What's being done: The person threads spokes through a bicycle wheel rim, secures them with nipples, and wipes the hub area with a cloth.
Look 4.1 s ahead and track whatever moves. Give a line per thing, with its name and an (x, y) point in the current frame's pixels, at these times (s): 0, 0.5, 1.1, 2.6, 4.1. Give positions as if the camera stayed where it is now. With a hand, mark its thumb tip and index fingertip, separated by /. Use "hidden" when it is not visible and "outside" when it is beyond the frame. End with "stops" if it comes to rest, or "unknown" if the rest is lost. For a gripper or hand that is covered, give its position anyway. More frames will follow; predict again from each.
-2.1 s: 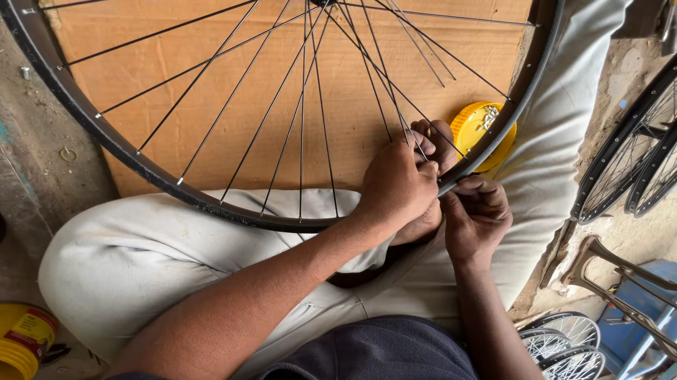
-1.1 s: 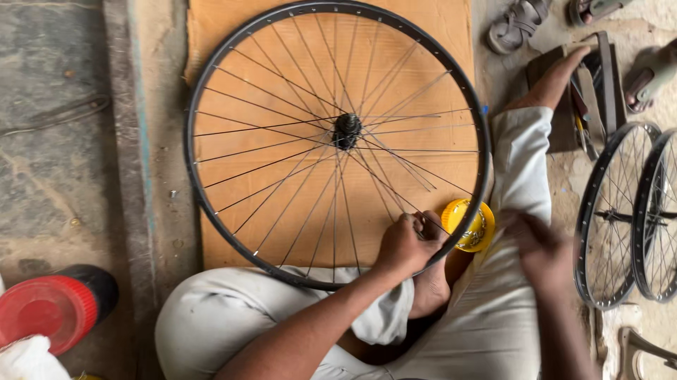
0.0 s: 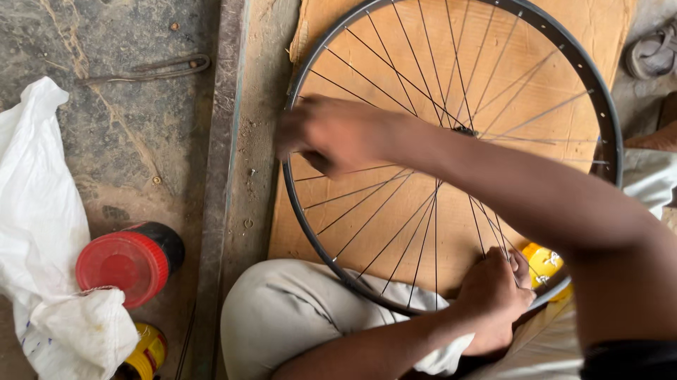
black spoked bicycle wheel: (455, 142) (441, 144) (441, 150) (416, 162) (424, 145)
left hand: (528, 290)/(506, 266) (521, 285)/(502, 264) (475, 297)/(455, 276) (496, 268)/(487, 257) (496, 280)/(482, 270)
right hand: (315, 155)/(289, 158) (623, 297)/(625, 284) (298, 139)/(266, 134) (534, 255)/(539, 252) (494, 293)/(498, 286)

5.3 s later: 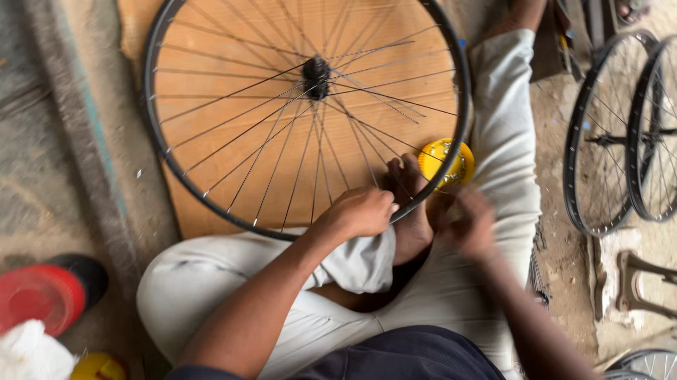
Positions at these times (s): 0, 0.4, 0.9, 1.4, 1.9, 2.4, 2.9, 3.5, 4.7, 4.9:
black spoked bicycle wheel: (314, 82) (311, 88) (315, 95) (323, 96) (314, 102) (306, 86) (297, 78) (306, 86) (327, 80) (327, 80)
left hand: (392, 208)/(383, 207) (358, 205)/(347, 204) (349, 138)/(344, 148) (339, 137)/(347, 130) (355, 133)/(360, 136) (371, 155)/(375, 156) (397, 180)/(391, 174) (402, 186)/(392, 172) (406, 187)/(394, 176) (408, 188)/(397, 173)
right hand: (438, 207)/(443, 186) (422, 215)/(410, 189) (376, 147)/(385, 132) (360, 127)/(360, 132) (443, 123)/(444, 124) (577, 208)/(555, 203) (436, 169)/(432, 151) (415, 198)/(421, 197) (408, 201)/(409, 200) (406, 202)/(407, 201)

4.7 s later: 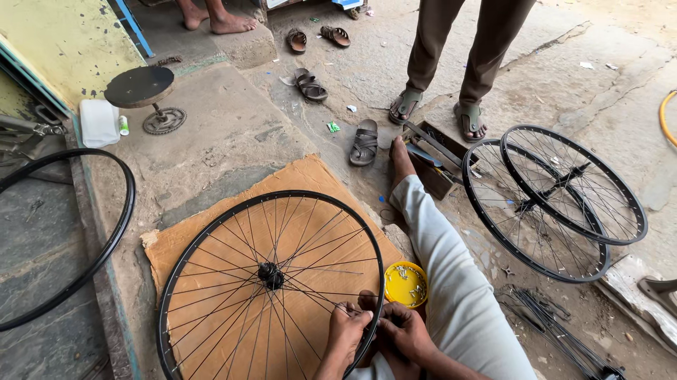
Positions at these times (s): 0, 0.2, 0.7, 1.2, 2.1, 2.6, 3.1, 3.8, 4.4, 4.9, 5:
black spoked bicycle wheel: (271, 280) (270, 280) (271, 277) (272, 282) (272, 295) (283, 293) (284, 295) (276, 297) (272, 286) (277, 297) (276, 295)
left hand: (371, 311)/(359, 308) (371, 311)/(358, 305) (369, 312)/(354, 309) (370, 315)/(355, 313) (364, 324)/(356, 323) (357, 348)/(353, 358) (357, 343)/(354, 344) (360, 331)/(357, 335) (358, 329)/(351, 324) (366, 335)/(356, 327) (364, 333)/(354, 325)
right hand: (378, 321)/(378, 319) (377, 323)/(377, 321) (393, 310)/(393, 313) (492, 211)/(493, 201) (673, 192)/outside (522, 257)/(525, 242) (526, 244)/(521, 227) (416, 317)/(416, 313) (401, 299)/(405, 297) (408, 300)/(409, 299) (412, 293)/(412, 290)

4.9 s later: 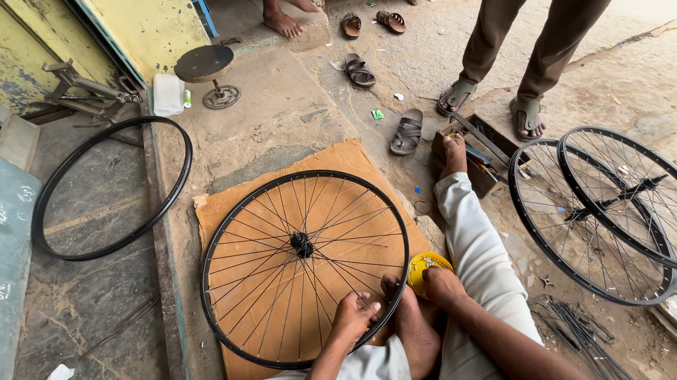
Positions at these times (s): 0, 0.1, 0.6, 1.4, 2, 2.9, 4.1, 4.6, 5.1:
black spoked bicycle wheel: (303, 253) (302, 252) (309, 246) (302, 246) (303, 245) (304, 244) (310, 238) stops
left hand: (378, 303)/(371, 296) (377, 302)/(369, 294) (380, 292)/(372, 284) (385, 283)/(376, 280) (384, 282)/(377, 281) (388, 285)/(378, 279) (392, 288)/(385, 293) (388, 289)/(384, 300) (390, 291)/(385, 300)
right hand: (427, 286)/(428, 285) (432, 280)/(433, 277) (445, 259)/(444, 256) (410, 311)/(406, 306) (404, 294)/(405, 295) (394, 300)/(397, 295) (394, 304)/(392, 305) (400, 289)/(399, 288) (409, 285)/(415, 268)

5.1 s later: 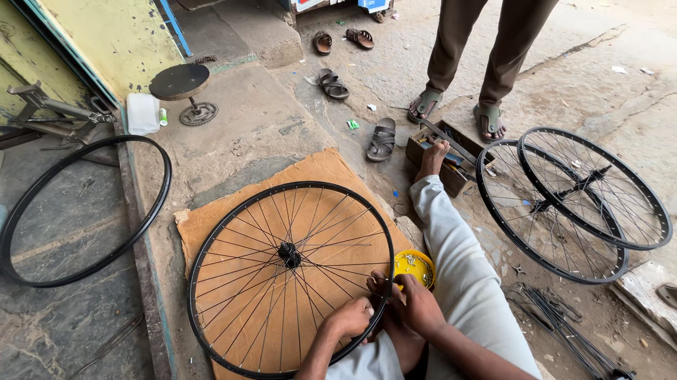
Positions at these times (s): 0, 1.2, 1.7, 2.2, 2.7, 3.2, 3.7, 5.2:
black spoked bicycle wheel: (290, 263) (272, 274) (276, 280) (282, 273) (280, 278) (276, 267) (269, 268) (261, 277)
left hand: (373, 306)/(369, 315) (314, 287)/(320, 295) (302, 280)/(311, 281) (306, 284)/(311, 281) (312, 286)/(316, 281) (329, 280)/(334, 278) (339, 283)/(339, 283) (362, 285)/(353, 288)
right hand: (391, 298)/(396, 280) (330, 274)/(329, 258) (347, 318)/(345, 317) (328, 265)/(330, 260) (352, 234)/(349, 224) (375, 335)/(362, 330) (412, 266)/(410, 258) (383, 292)/(384, 289)

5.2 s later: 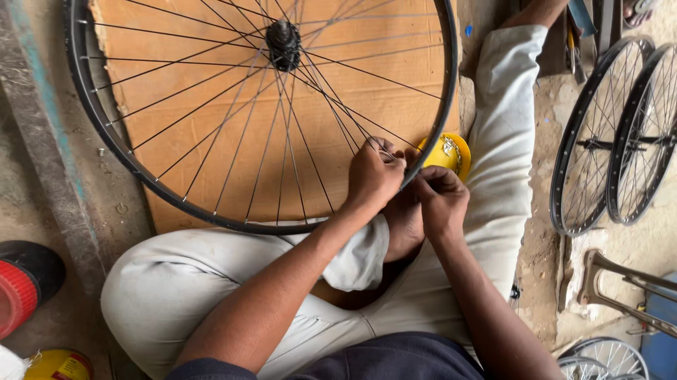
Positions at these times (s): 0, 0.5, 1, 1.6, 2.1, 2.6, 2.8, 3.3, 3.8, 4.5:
black spoked bicycle wheel: (278, 55) (279, 58) (283, 58) (289, 60) (302, 60) (309, 58) (314, 63) (293, 49) (280, 62) (286, 62)
left hand: (402, 157)/(389, 152) (402, 155)/(391, 153) (412, 159)/(390, 152) (411, 168)/(394, 154) (417, 167)/(402, 153) (413, 168)/(398, 154) (398, 164)/(378, 146) (382, 164)/(376, 167) (390, 166)/(380, 167) (390, 165)/(381, 162)
right hand: (416, 178)/(420, 176) (415, 180)/(420, 176) (444, 169)/(455, 155) (450, 163)/(453, 150) (452, 166)/(458, 162) (457, 176)/(456, 171) (469, 170)/(470, 160) (426, 192)/(419, 191) (393, 190)/(404, 190) (392, 192)/(403, 188)

